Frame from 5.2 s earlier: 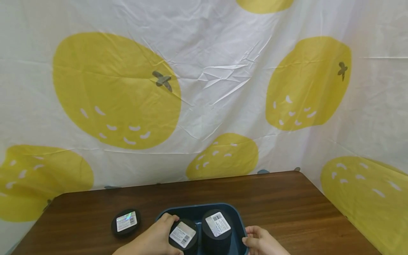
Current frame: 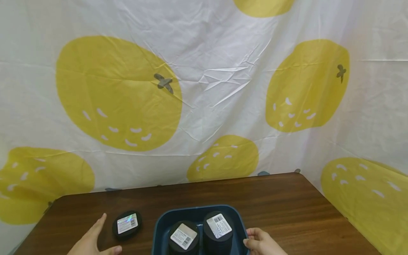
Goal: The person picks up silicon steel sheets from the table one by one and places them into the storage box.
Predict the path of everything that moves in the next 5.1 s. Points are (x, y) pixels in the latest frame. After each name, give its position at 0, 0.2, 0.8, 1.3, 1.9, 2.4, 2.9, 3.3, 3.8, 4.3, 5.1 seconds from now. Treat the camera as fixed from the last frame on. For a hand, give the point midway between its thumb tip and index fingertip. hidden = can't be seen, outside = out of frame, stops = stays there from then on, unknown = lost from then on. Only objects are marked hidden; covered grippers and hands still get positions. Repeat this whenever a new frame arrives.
black round silicon steel sheet with holographic label: (127, 224) (127, 224) (127, 224) (127, 224) (127, 224) (127, 224) (126, 225) (128, 224) (130, 221) (145, 217) (168, 223)
left hand: (116, 223) (117, 221) (122, 217) (128, 216) (129, 217) (129, 218) (128, 218) (129, 218) (133, 215) (146, 212) (167, 217)

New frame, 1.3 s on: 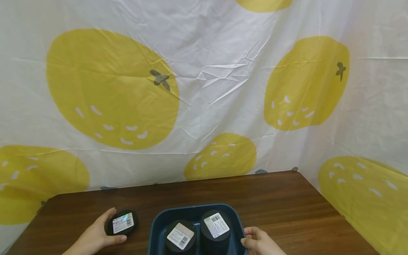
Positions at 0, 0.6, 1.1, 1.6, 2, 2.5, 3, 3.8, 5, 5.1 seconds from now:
black round silicon steel sheet with holographic label: (122, 223) (123, 223) (123, 223) (122, 225) (123, 224) (126, 221) (141, 217) (164, 223) (179, 230) (180, 231)
left hand: (123, 215) (125, 216) (125, 217) (124, 218) (125, 217) (129, 215) (142, 212) (163, 216) (178, 224) (178, 224)

